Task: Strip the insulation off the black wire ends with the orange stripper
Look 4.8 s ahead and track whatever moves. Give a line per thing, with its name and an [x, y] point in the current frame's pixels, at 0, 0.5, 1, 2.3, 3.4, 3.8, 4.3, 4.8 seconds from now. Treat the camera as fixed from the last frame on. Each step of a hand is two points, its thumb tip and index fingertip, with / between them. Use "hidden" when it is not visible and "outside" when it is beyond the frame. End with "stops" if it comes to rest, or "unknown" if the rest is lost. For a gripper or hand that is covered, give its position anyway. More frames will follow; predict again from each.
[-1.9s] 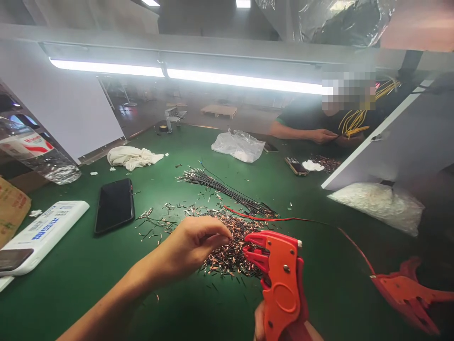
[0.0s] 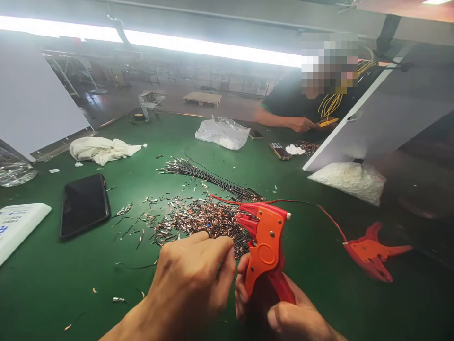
orange wire stripper: [265, 252] [256, 263] [256, 264] [257, 258] [273, 244] [277, 252] [274, 265] [270, 272]
thin black wire: [149, 265] [154, 279] hidden hidden hidden [226, 227] [225, 231] [224, 237]
left hand: [226, 248]/[232, 256] [236, 262]/[230, 289] [237, 266]/[235, 288] [231, 265]/[240, 278] [227, 253]/[233, 269] [211, 226]/[219, 234] [213, 228]/[221, 241] [216, 231]/[224, 246]
right hand: [273, 330]/[243, 275] [254, 318]/[236, 315] [251, 294]/[243, 299] [255, 282]/[251, 308] [273, 260]/[254, 275] [274, 300]/[247, 282] [277, 327]/[242, 308] [276, 337]/[243, 321]

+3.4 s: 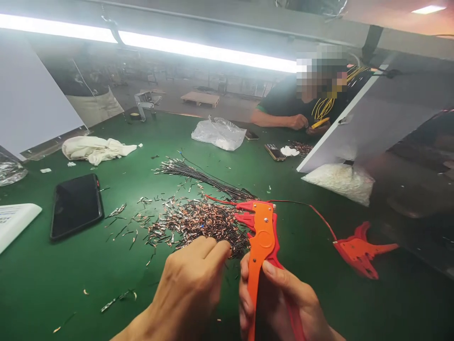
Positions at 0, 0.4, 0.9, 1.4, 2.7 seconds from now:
orange wire stripper: [264, 242] [268, 251] [264, 263] [261, 270] [263, 265]
thin black wire: hidden [218, 227] [217, 230] [216, 236] [216, 243]
left hand: [220, 253]/[225, 268] [204, 226]/[211, 233] [205, 228]/[212, 240] [208, 231]/[216, 245] [211, 240]/[213, 253]
right hand: [263, 258]/[245, 274] [263, 297]/[238, 280] [265, 322]/[233, 306] [264, 332]/[234, 318] [265, 311]/[239, 300]

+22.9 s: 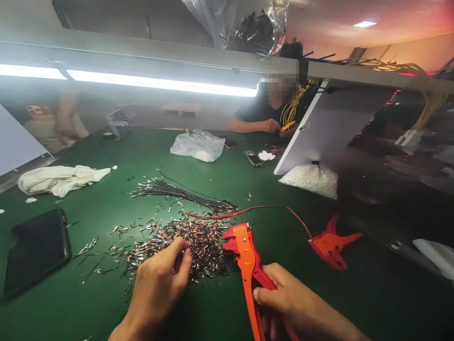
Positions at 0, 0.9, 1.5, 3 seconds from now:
orange wire stripper: [250, 265] [237, 299] stops
orange wire stripper: [331, 244] [331, 250] [277, 221] [247, 276]
left hand: [187, 251]/[188, 257] [175, 241]/[178, 245] [189, 250]/[192, 254] [184, 253]/[191, 256]
right hand: [255, 301]/[256, 300] [349, 244]/[328, 233] [285, 241]/[280, 235] [252, 331]/[230, 320]

